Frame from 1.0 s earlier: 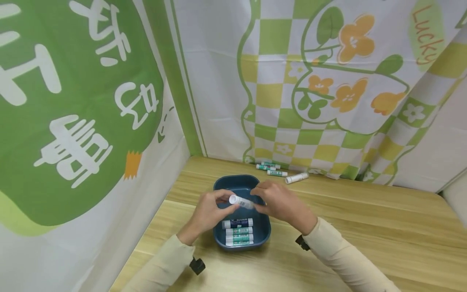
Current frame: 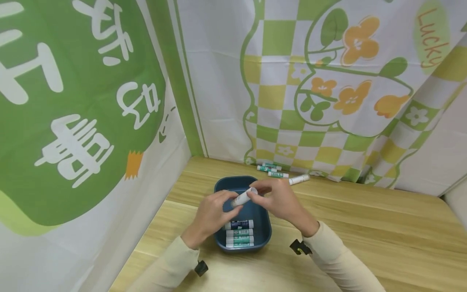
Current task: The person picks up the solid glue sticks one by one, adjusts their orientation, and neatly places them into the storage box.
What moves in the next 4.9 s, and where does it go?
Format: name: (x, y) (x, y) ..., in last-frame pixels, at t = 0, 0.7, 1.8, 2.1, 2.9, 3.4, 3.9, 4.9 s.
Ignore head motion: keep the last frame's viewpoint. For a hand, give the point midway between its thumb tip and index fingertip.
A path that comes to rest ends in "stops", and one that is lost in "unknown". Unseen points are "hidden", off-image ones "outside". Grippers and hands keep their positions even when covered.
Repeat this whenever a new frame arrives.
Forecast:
white glue stick: (244, 197) (245, 204) (237, 212) (237, 215) stops
left hand: (234, 201) (227, 205) (219, 218) (218, 219) unknown
right hand: (242, 191) (242, 206) (236, 212) (236, 215) (236, 213) (255, 191) (274, 182) (285, 181)

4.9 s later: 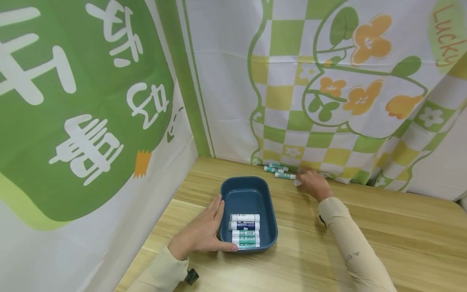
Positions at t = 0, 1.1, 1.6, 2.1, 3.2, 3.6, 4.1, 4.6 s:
white glue stick: (301, 182) (293, 170) (281, 174) (265, 181) (252, 209) (248, 209) (246, 200) (243, 206)
right hand: (292, 182) (282, 171) (271, 171) (258, 174) (252, 207) (250, 206) (246, 199) (244, 204)

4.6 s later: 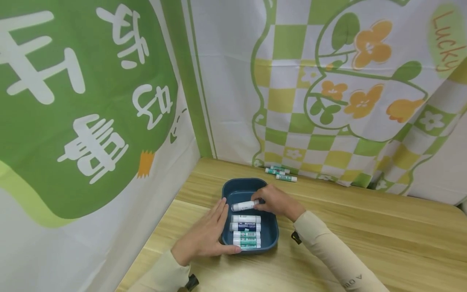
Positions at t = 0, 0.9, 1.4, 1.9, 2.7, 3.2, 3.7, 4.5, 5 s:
white glue stick: (246, 205) (252, 209) (250, 195) stops
green and white glue stick: (287, 178) (287, 178) (287, 178) (287, 178) (286, 177) (281, 176) (269, 180) (246, 205) (245, 202)
right hand: (245, 205) (248, 208) (269, 182) (286, 180) (285, 180) (279, 178) (268, 182) (246, 205) (244, 199)

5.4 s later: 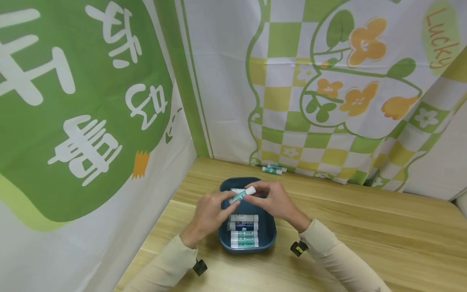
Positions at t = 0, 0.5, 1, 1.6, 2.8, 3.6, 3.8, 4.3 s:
green and white glue stick: (242, 195) (245, 193) (241, 199) (242, 198) (246, 208) (244, 211) stops
left hand: (233, 198) (235, 197) (234, 199) (230, 197) (229, 215) (224, 219) unknown
right hand: (237, 194) (234, 195) (235, 200) (236, 199) (246, 208) stops

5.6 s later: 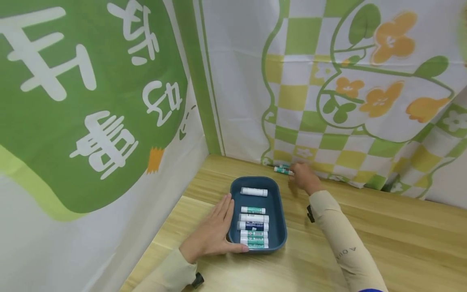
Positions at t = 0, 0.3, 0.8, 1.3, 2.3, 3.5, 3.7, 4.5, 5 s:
green and white glue stick: (284, 170) (284, 171) (283, 170) (283, 170) (283, 172) (281, 177) (278, 185) (263, 207) (258, 200)
right hand: (282, 174) (280, 175) (282, 179) (283, 173) (283, 177) (281, 182) (277, 189) (263, 208) (262, 200)

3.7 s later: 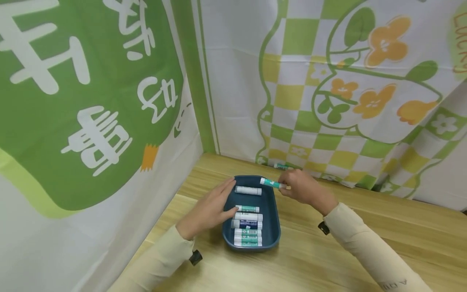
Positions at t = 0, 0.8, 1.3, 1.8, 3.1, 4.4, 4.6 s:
green and white glue stick: (273, 184) (258, 205) (253, 198) (256, 188) (252, 205) (248, 197) (248, 198)
left hand: (231, 193) (243, 204) (238, 201) (243, 195) (246, 203) (228, 213) (228, 216)
right hand: (272, 188) (258, 207) (257, 199) (251, 193) (251, 210) (247, 197) (246, 198)

